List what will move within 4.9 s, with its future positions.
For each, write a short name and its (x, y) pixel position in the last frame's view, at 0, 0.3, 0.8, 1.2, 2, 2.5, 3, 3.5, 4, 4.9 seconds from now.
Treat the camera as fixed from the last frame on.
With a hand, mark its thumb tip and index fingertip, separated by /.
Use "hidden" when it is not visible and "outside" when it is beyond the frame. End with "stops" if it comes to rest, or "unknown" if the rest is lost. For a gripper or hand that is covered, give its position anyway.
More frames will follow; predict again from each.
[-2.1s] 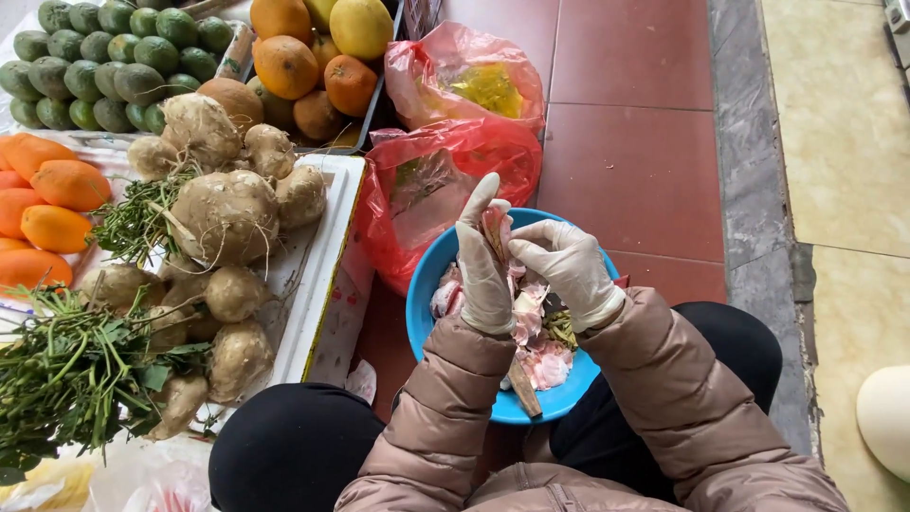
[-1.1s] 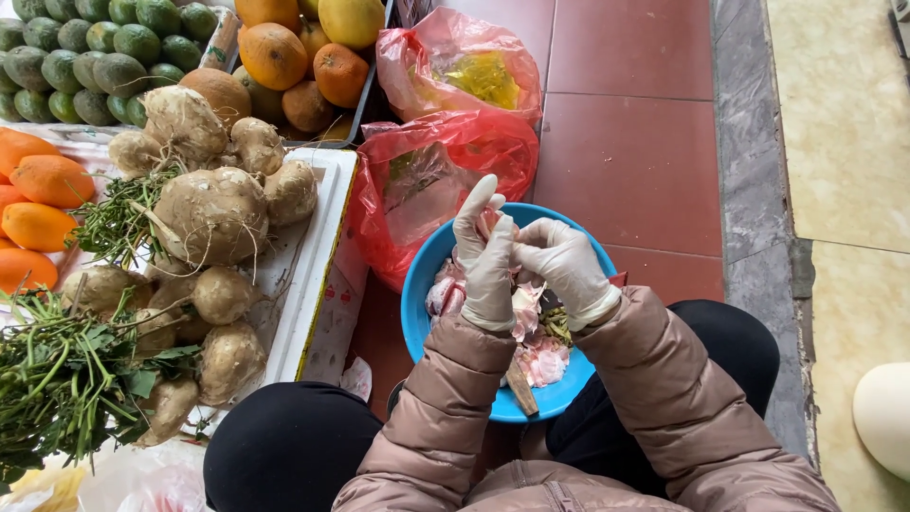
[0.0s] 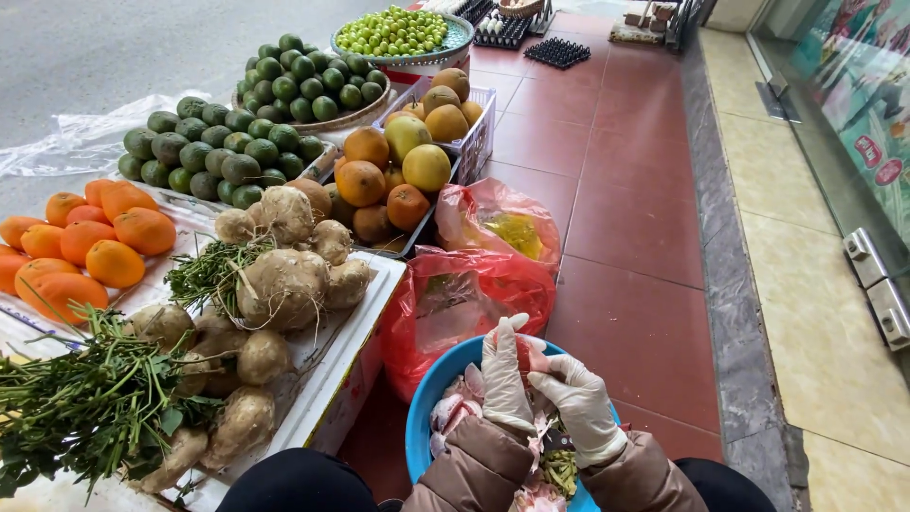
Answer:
pink pomelo segment: (520, 354) (530, 365) (514, 360) (510, 363) (546, 351) (554, 351) (556, 354) (555, 357) (547, 358) (551, 364)
left hand: (502, 331)/(519, 321) (512, 329)/(536, 329) (496, 317)/(526, 317) (506, 326)/(506, 315) (539, 343)/(540, 324) (551, 351)/(544, 330) (563, 350)/(553, 332) (549, 350)/(554, 332) (566, 365)/(555, 334) (570, 375)/(562, 342)
right hand: (536, 379)/(532, 369) (556, 376)/(554, 370) (618, 357)/(617, 360) (538, 444)/(530, 387) (580, 341)/(579, 341) (573, 344)/(570, 339) (576, 343)/(572, 341) (576, 359)/(567, 360) (575, 359)/(571, 354) (580, 363)/(571, 363)

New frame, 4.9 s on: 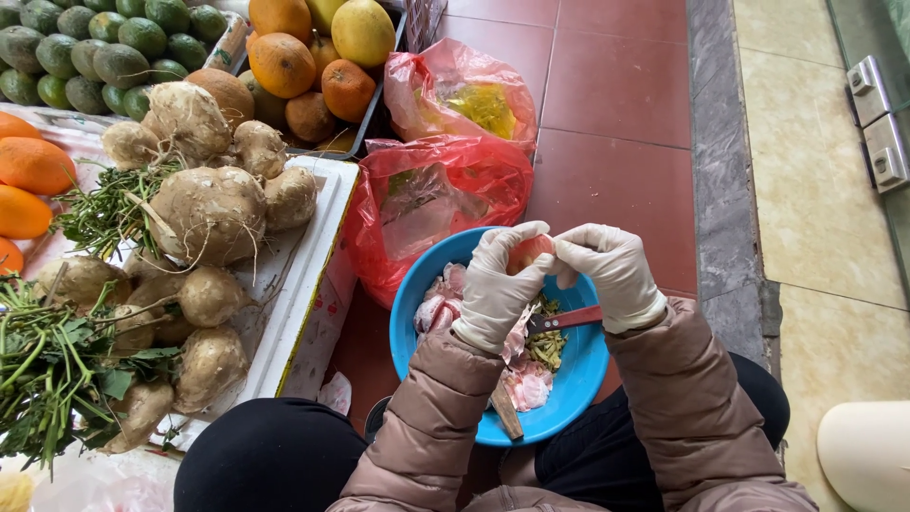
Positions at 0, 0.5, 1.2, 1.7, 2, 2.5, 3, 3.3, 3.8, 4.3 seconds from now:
right hand: (563, 247)/(553, 248) (558, 244)/(553, 240) (554, 245)/(547, 244) (558, 246)/(550, 246) (558, 251)/(550, 252) (557, 256)/(551, 256) (542, 254)/(543, 254) (549, 260)/(548, 256) (550, 249)/(540, 245) (556, 249)/(545, 251)

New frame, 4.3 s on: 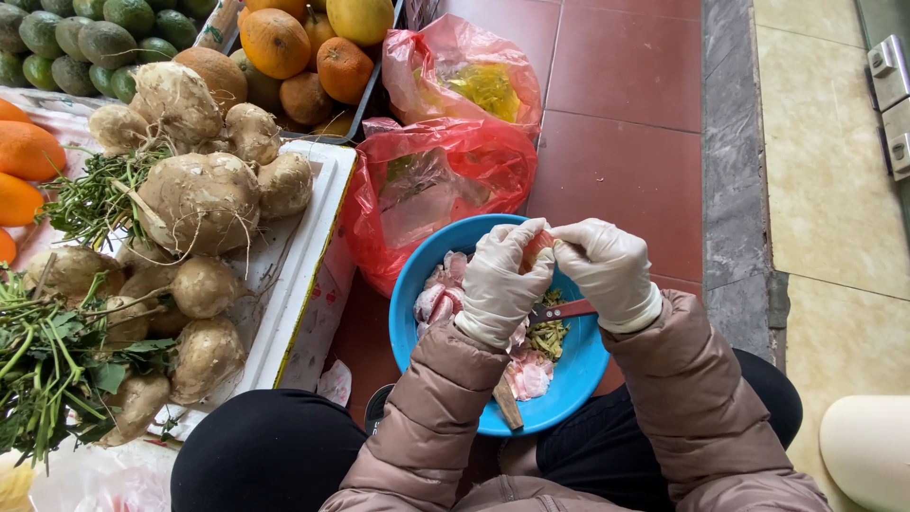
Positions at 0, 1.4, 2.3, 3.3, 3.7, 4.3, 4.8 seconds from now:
pink pomelo segment: (537, 247) (511, 245) (524, 241) (458, 214) (494, 225) (508, 251) (514, 248)
left hand: (548, 256)/(545, 222) (499, 218)/(497, 209) (508, 215)/(515, 214) (411, 184)/(457, 173) (444, 210)/(486, 192) (500, 220)/(506, 212) (512, 225)/(512, 220)
right hand: (563, 237)/(551, 239) (517, 264)/(520, 265) (548, 253)/(548, 251) (524, 322)/(539, 318) (496, 238)/(507, 216) (521, 246)/(520, 234) (518, 248)/(518, 236)

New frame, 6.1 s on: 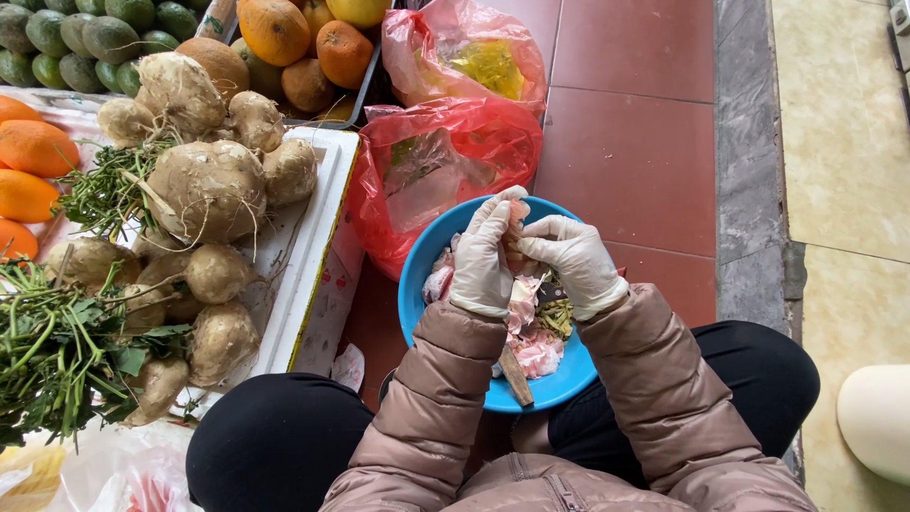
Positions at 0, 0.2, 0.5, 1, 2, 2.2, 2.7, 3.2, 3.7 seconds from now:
left hand: (505, 202)/(507, 191) (500, 199)/(503, 188) (502, 207)/(503, 193) (518, 216)/(525, 200) (494, 200)/(509, 185) (495, 200)/(500, 187) (510, 204)/(508, 187) (490, 204)/(489, 188) (481, 201)/(490, 178)
right hand: (520, 243)/(521, 234) (523, 239)/(526, 228) (517, 248)/(518, 252) (527, 258)/(522, 260) (532, 254)/(537, 251) (535, 255)/(541, 247) (511, 262)/(514, 254) (511, 251)/(514, 257) (522, 244)/(521, 223)

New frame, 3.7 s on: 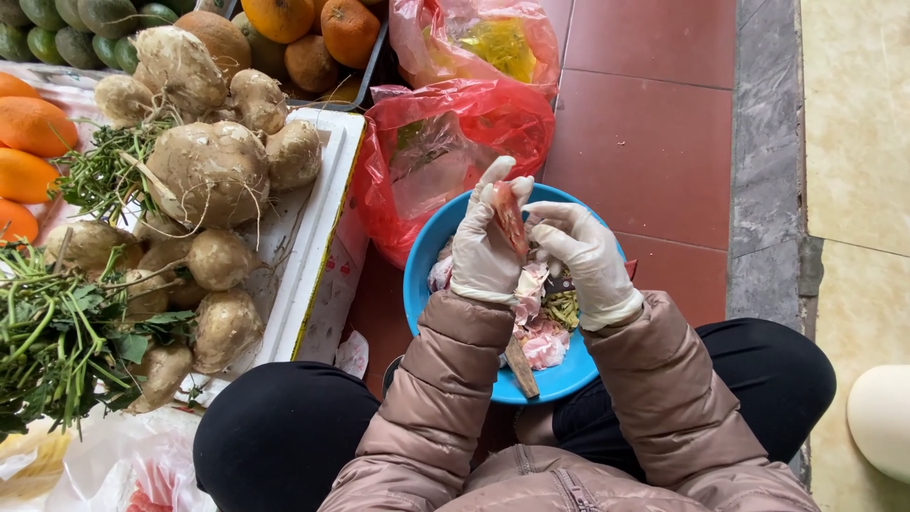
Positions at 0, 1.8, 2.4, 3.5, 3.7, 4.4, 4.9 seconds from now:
pink pomelo segment: (509, 219) (477, 200) (445, 201) (446, 208) (450, 207) (463, 203) (461, 204)
wooden-handled knife: (516, 357) hidden (492, 259) (481, 268) (479, 269) (482, 260) (486, 259)
left hand: (493, 186)/(503, 162) (435, 154)/(480, 138) (396, 167)/(446, 144) (394, 178)/(444, 152) (396, 173)/(442, 153) (405, 170)/(449, 155) (401, 173)/(450, 159)
right hand: (534, 231)/(532, 209) (511, 291)/(504, 332) (510, 297)/(508, 214) (499, 298)/(499, 227) (496, 296)/(490, 229) (485, 279)/(482, 209) (503, 278)/(500, 205)

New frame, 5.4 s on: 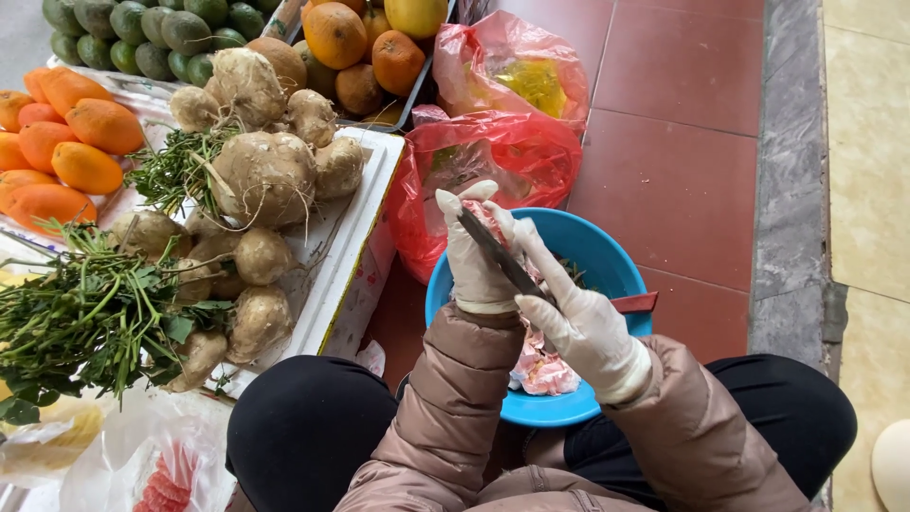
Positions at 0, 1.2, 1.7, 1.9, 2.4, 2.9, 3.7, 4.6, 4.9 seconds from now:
pink pomelo segment: (491, 228) (515, 227) (519, 226) (523, 221) (528, 226) (537, 255) (515, 250) (233, 331) outside
wooden-handled knife: (520, 279) (535, 274) (536, 269) (538, 260) (545, 255) (557, 261) (644, 231) (479, 363) (506, 387)
left hand: (448, 190)/(485, 191) (490, 185)/(537, 194) (514, 195)/(559, 207) (519, 197)/(563, 211) (531, 200)/(573, 217) (529, 195)/(569, 214) (498, 201)/(536, 222) (171, 302)/(212, 268) (26, 493)/(62, 462)
right hand: (519, 307)/(522, 235) (557, 304)/(562, 216) (537, 293)/(540, 230) (535, 288)/(540, 219) (539, 294)/(541, 227) (573, 292)/(567, 237) (667, 229)/(633, 193) (495, 354)/(492, 345) (499, 348)/(496, 341)

